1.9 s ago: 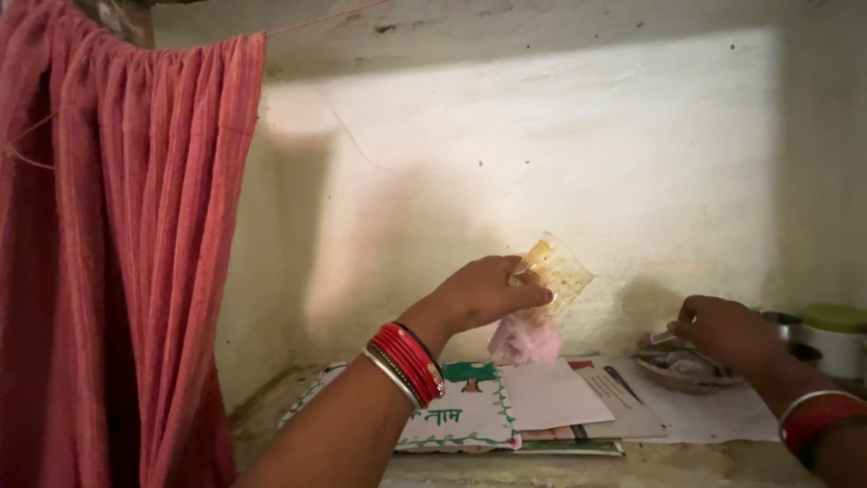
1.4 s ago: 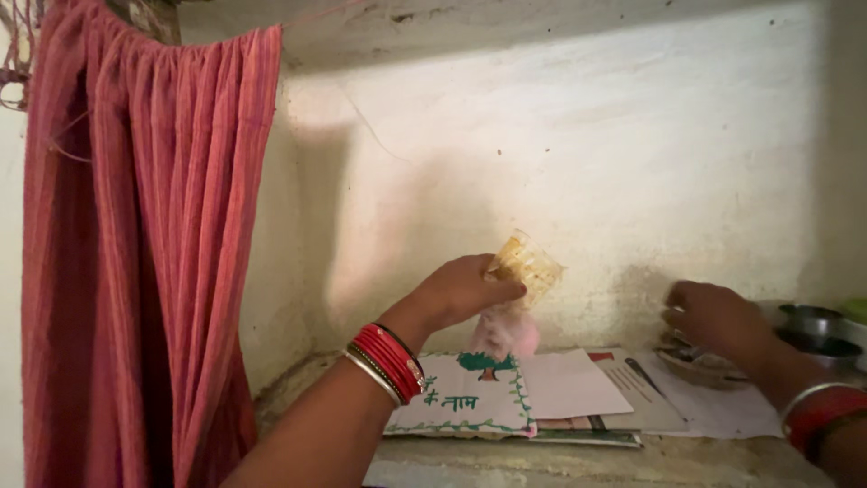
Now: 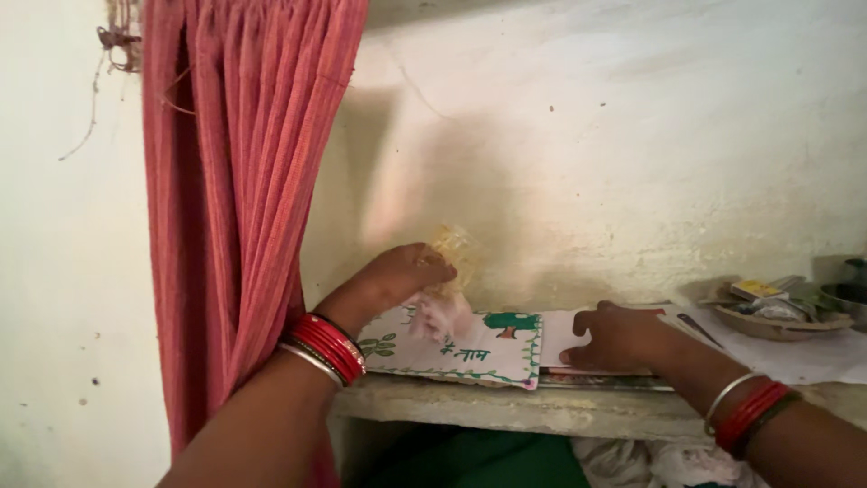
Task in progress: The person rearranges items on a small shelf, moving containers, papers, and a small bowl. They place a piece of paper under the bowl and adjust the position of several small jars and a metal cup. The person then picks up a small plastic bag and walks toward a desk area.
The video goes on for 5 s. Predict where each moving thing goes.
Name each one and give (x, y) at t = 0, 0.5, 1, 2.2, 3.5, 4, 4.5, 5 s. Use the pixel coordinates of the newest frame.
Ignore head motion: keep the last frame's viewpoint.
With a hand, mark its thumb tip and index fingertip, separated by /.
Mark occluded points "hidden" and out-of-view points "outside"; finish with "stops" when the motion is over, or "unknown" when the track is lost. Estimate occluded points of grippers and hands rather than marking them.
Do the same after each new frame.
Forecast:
yellow-stained clear plastic wrapper: (451, 253) (378, 228) (388, 247) (441, 287) (751, 289) outside outside hidden
crumpled pink cloth: (439, 314) (377, 289) (380, 302) (426, 348) (748, 374) outside outside hidden
white card with green tree drawing: (450, 347) (417, 346) (408, 342) (399, 346) (435, 341) stops
left hand: (448, 271)/(443, 273) (378, 243)/(382, 246) (386, 261)/(386, 262) (437, 302)/(436, 302) (755, 314)/(744, 316) outside outside unknown
right hand: (563, 360)/(576, 332) (480, 396)/(482, 354) (461, 379)/(480, 349) (467, 362)/(484, 322) (769, 296)/(756, 281) outside outside unknown

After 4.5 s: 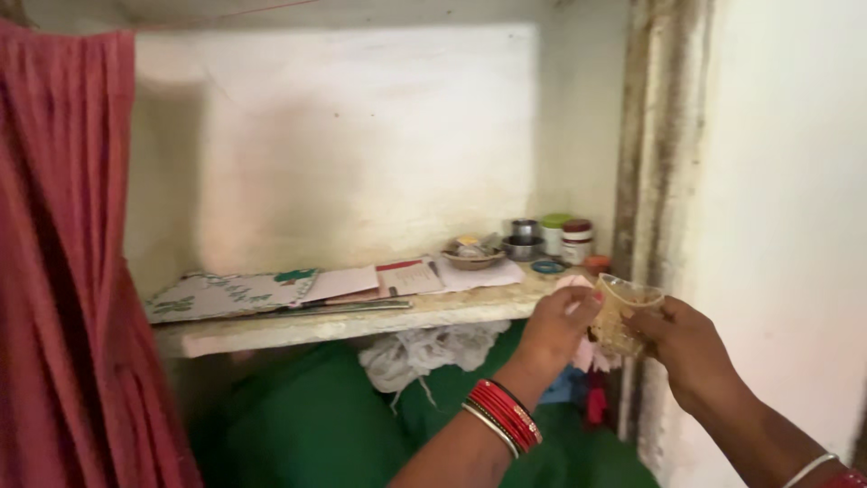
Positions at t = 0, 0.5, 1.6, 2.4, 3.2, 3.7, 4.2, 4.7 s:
yellow-stained clear plastic wrapper: (623, 314) outside hidden hidden outside outside outside outside
crumpled pink cloth: (587, 339) outside hidden hidden outside outside outside outside
left hand: (601, 296)/(599, 298) outside unknown
right hand: (632, 310)/(627, 309) outside unknown

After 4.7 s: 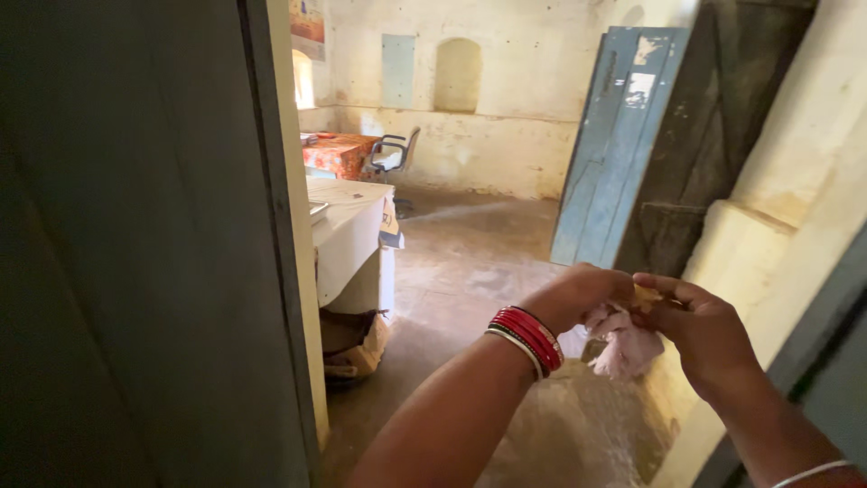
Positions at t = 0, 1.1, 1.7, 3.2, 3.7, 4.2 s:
yellow-stained clear plastic wrapper: (645, 297) (467, 226) (453, 229) hidden hidden hidden
crumpled pink cloth: (622, 342) (423, 237) (436, 244) (354, 314) (392, 256) (457, 212)
left hand: (628, 284)/(622, 304) (433, 212)/(433, 219) (443, 226)/(439, 234) (350, 306)/(353, 313) (387, 256)/(386, 251) (444, 208)/(441, 211)
right hand: (649, 304)/(642, 283) (477, 228)/(478, 227) (462, 228)/(460, 228) (371, 309)/(369, 309) (398, 244)/(393, 249) (454, 194)/(450, 200)

